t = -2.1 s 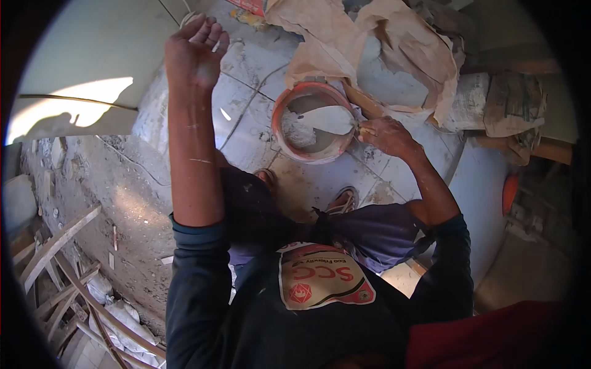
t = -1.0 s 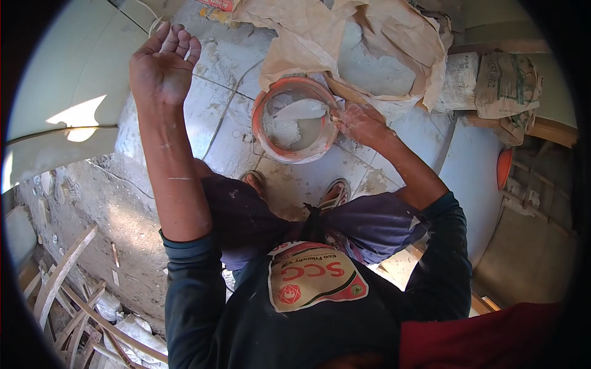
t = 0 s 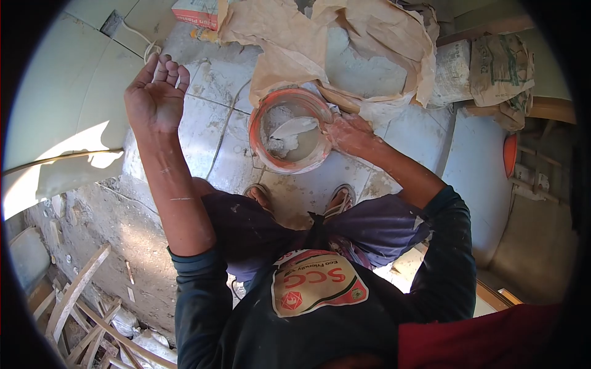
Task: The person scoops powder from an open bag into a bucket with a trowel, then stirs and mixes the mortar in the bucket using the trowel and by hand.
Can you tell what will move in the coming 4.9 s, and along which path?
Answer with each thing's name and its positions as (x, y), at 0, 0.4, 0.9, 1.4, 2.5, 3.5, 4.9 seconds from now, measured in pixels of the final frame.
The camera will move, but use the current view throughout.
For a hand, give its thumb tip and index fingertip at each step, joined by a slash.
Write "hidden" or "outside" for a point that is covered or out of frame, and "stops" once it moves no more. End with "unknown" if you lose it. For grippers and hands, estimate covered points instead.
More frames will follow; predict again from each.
metal trowel with wooden handle: (309, 125) (319, 113) (316, 118) (316, 121) (366, 66) (362, 79) (319, 127)
left hand: (152, 64)/(160, 55) (158, 61)/(166, 53) (155, 64)/(164, 55) (154, 63)/(164, 53) (155, 59)/(164, 49) (162, 53)/(168, 44) (161, 56)/(169, 49)
right hand: (330, 131)/(329, 125) (336, 130)/(337, 125) (336, 132)/(336, 128) (340, 130)/(339, 127) (374, 73)/(373, 73) (375, 81)/(373, 85) (332, 133)/(334, 128)

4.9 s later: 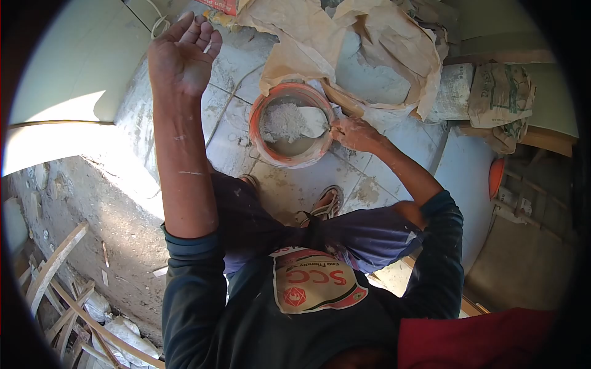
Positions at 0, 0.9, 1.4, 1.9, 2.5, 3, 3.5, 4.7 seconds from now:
metal trowel with wooden handle: (321, 125) (321, 132) (315, 103) (334, 115) (397, 70) (379, 75) (365, 82) (391, 93)
right hand: (334, 132)/(336, 128) (342, 142)/(337, 130) (336, 123)/(331, 108) (362, 137)/(359, 123) (410, 89)/(410, 83) (392, 87)/(393, 87) (379, 90)/(380, 86) (425, 104)/(419, 102)

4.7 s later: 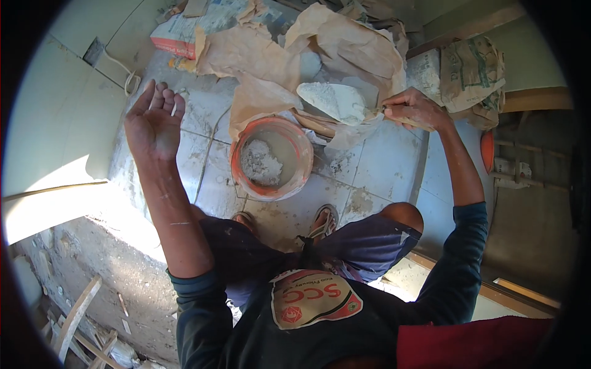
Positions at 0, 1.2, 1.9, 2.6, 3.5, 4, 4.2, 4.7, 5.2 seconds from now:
metal trowel with wooden handle: (354, 109) (301, 156) (291, 134) (323, 116) (300, 142) (354, 83) (337, 89) (330, 103) (332, 110)
right hand: (389, 112)/(384, 109) (329, 162)/(322, 155) (313, 150)/(309, 138) (361, 137)/(357, 118) (334, 157)/(325, 141) (369, 91)/(373, 84) (351, 98)/(350, 89) (348, 107)/(348, 105) (348, 117)/(346, 113)

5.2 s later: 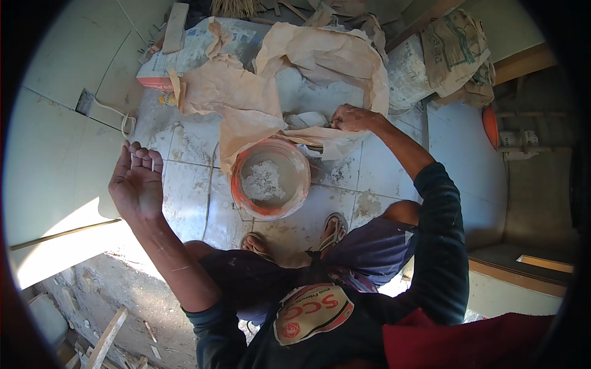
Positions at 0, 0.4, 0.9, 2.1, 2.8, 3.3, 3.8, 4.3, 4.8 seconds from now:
metal trowel with wooden handle: (319, 121) (325, 117) (338, 96) (284, 162) (288, 164) (284, 159) (289, 166) (289, 171) (283, 169)
right hand: (335, 125)/(334, 121) (344, 116)/(344, 115) (362, 96)/(362, 97) (312, 166)/(299, 159) (318, 166)/(304, 159) (310, 171)/(300, 159) (312, 167)/(308, 161) (312, 175)/(306, 168) (305, 170)/(300, 165)

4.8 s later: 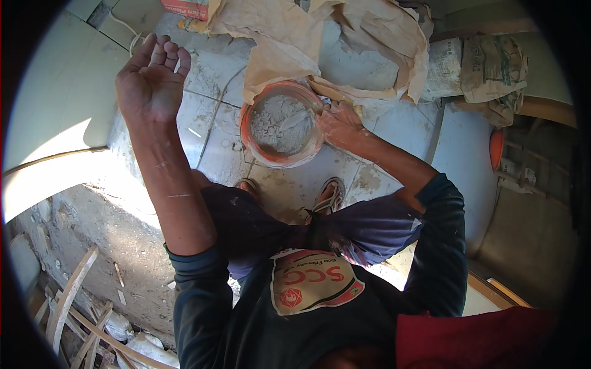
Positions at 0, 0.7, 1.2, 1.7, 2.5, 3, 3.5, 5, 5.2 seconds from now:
metal trowel with wooden handle: (304, 116) (308, 125) (293, 98) (302, 128) (290, 125) (296, 126) (293, 106) (310, 150) (299, 145)
left hand: (149, 47)/(159, 36) (142, 51)/(151, 37) (142, 48)/(151, 37) (143, 48)/(153, 36) (139, 53)/(148, 40) (134, 57)/(144, 41) (134, 58)/(144, 44) (250, 123)/(258, 122) (251, 120)/(259, 121)
right hand: (327, 124)/(322, 117) (336, 143)/(331, 134) (316, 122)/(312, 114) (328, 154)/(321, 139) (315, 138)/(313, 135) (318, 148)/(316, 142) (314, 123)/(311, 119) (309, 154)/(315, 158) (299, 138)/(298, 148)

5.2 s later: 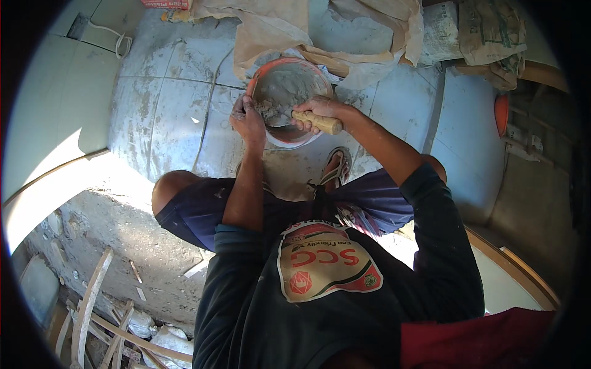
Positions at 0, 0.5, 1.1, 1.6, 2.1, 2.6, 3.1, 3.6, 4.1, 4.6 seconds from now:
metal trowel with wooden handle: (297, 116) (299, 112) (315, 124) (302, 106) (314, 100) (308, 104) (312, 109) (316, 98) (320, 110) (312, 89)
right hand: (296, 109)/(297, 120) (316, 128)/(310, 122) (312, 123)/(315, 128) (309, 126)/(306, 117) (318, 121)/(320, 115) (311, 131)/(317, 126) (317, 125)/(318, 120) (319, 118)/(322, 113) (316, 113)/(318, 119) (333, 117)/(330, 115)

